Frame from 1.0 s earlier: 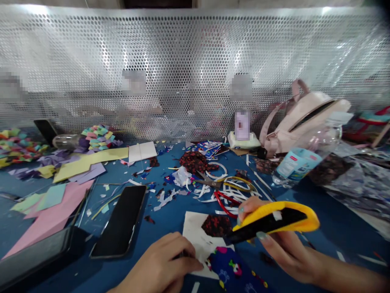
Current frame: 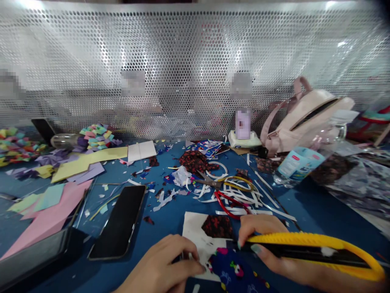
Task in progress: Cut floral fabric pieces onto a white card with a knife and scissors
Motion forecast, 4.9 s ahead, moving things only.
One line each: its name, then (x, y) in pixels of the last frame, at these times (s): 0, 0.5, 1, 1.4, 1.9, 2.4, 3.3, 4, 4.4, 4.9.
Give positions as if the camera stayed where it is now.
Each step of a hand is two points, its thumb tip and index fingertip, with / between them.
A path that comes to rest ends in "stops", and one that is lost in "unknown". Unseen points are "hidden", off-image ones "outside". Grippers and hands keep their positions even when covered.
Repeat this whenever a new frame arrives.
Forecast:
yellow utility knife: (308, 251) (311, 264) (302, 270) (303, 272) (302, 274) (303, 277) (304, 274) (300, 277) (301, 276) (302, 273)
left hand: (181, 266)/(205, 273) (190, 268)/(202, 269) (194, 273)/(203, 274) (185, 266)/(204, 274) (190, 269)/(207, 275) (184, 268)/(208, 274) (191, 271)/(208, 275) (193, 272)/(208, 276) (196, 275)/(208, 276) (195, 275)/(208, 275)
right hand: (253, 246)/(242, 249) (258, 271)/(243, 264) (258, 286)/(243, 278) (250, 275)/(240, 273) (262, 292)/(241, 279) (258, 288)/(241, 280) (259, 279)/(243, 281) (261, 289)/(241, 280) (263, 290)/(243, 282) (257, 281)/(242, 278)

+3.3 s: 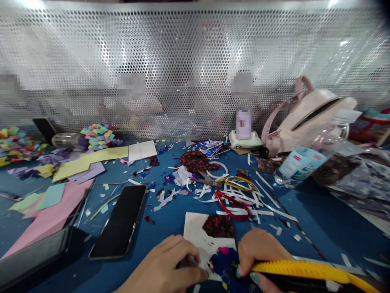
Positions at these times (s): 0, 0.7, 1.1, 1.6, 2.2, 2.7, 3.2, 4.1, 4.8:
left hand: (192, 271)/(208, 276) (194, 272)/(208, 276) (197, 275)/(209, 276) (196, 275)/(209, 276) (198, 280)/(208, 278) (197, 278)/(208, 278) (190, 272)/(208, 279) (196, 275)/(208, 277) (197, 278)/(208, 277)
right hand: (260, 280)/(244, 282) (263, 290)/(242, 281) (265, 291)/(244, 283) (258, 282)/(243, 279) (250, 281)/(243, 279) (263, 287)/(246, 280) (258, 281)/(248, 276) (255, 286)/(241, 277) (266, 290)/(246, 281)

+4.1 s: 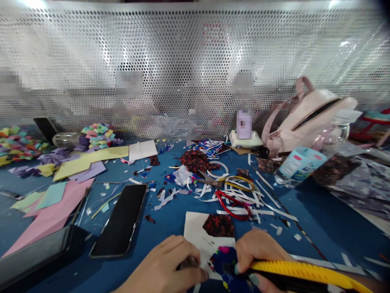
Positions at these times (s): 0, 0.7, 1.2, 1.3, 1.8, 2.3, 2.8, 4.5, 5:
yellow utility knife: (306, 275) (305, 276) (307, 276) (305, 276) (268, 268) (262, 275) (240, 270) (241, 260) (241, 260)
left hand: (196, 274)/(209, 275) (198, 276)/(209, 275) (193, 270)/(210, 276) (194, 271)/(209, 276) (188, 270)/(210, 282) (181, 274)/(206, 282) (180, 272)/(206, 281) (188, 266)/(205, 277) (183, 269)/(205, 278)
right hand: (256, 284)/(242, 275) (267, 288)/(246, 280) (265, 290)/(246, 278) (263, 285)/(244, 278) (232, 261)/(219, 245) (227, 253)/(213, 241) (238, 240)/(218, 240) (238, 139)/(243, 133) (236, 141)/(240, 135)

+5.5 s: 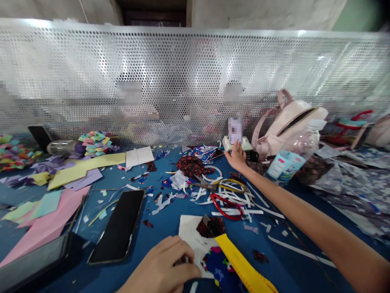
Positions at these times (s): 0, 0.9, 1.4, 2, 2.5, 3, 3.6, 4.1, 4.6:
yellow utility knife: (236, 260) (236, 260) (236, 260) (246, 269) (294, 266) (281, 271) (285, 285) stops
left hand: (178, 268)/(201, 278) (198, 273)/(201, 274) (186, 268)/(202, 277) (184, 264)/(204, 275) (185, 264)/(205, 273) (189, 271)/(205, 276) (187, 267)/(204, 274) stops
right hand: (226, 150)/(230, 145) (234, 132)/(239, 130) (233, 130)/(239, 126) (227, 232)/(217, 235) (243, 247)/(241, 238) (243, 272)/(229, 264) (247, 278)/(233, 275) unknown

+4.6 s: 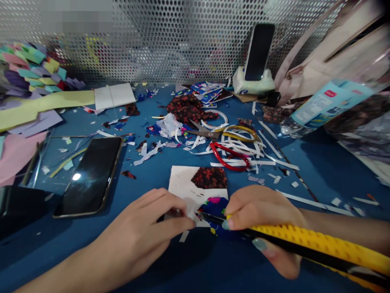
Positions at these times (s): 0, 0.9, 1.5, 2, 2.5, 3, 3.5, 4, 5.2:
yellow utility knife: (299, 243) (293, 239) (289, 237) (272, 239) (275, 235) (278, 232) (284, 237) hidden (287, 255)
left hand: (170, 221)/(195, 228) (170, 221)/(196, 230) (171, 220)/(195, 229) (173, 221)/(197, 226) (179, 222)/(197, 226) (178, 224)/(197, 227) (173, 222)/(198, 227) (172, 219)/(198, 227) (172, 219)/(196, 228)

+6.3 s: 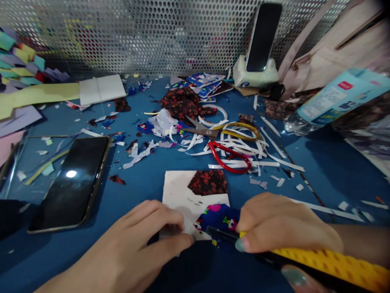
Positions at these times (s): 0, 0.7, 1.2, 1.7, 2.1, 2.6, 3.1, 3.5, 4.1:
yellow utility knife: (305, 262) (314, 267) (300, 257) (258, 231) outside (327, 227) (309, 248) (321, 242) (308, 197)
white card with dark floral patch: (196, 203) (196, 203) (196, 203) (196, 203) (196, 201) (185, 201) (185, 191) (186, 196) (188, 192)
blue patterned fabric piece: (221, 221) (221, 221) (221, 221) (221, 221) (229, 234) (221, 235) (211, 202) (207, 200) (204, 192)
left hand: (161, 236)/(195, 244) (162, 236)/(193, 245) (175, 234)/(184, 237) (162, 245)/(192, 246) (153, 236)/(188, 240) (154, 239)/(173, 243) (161, 251)/(177, 253) (170, 246)/(183, 243) (170, 236)/(183, 236)
right hand: (287, 287)/(242, 261) (296, 289)/(245, 265) (305, 290)/(243, 252) (221, 208)/(203, 201) (261, 216)/(270, 217) (239, 183)/(245, 181) (233, 226)/(245, 191) (235, 223)/(251, 190) (238, 192)/(244, 170)

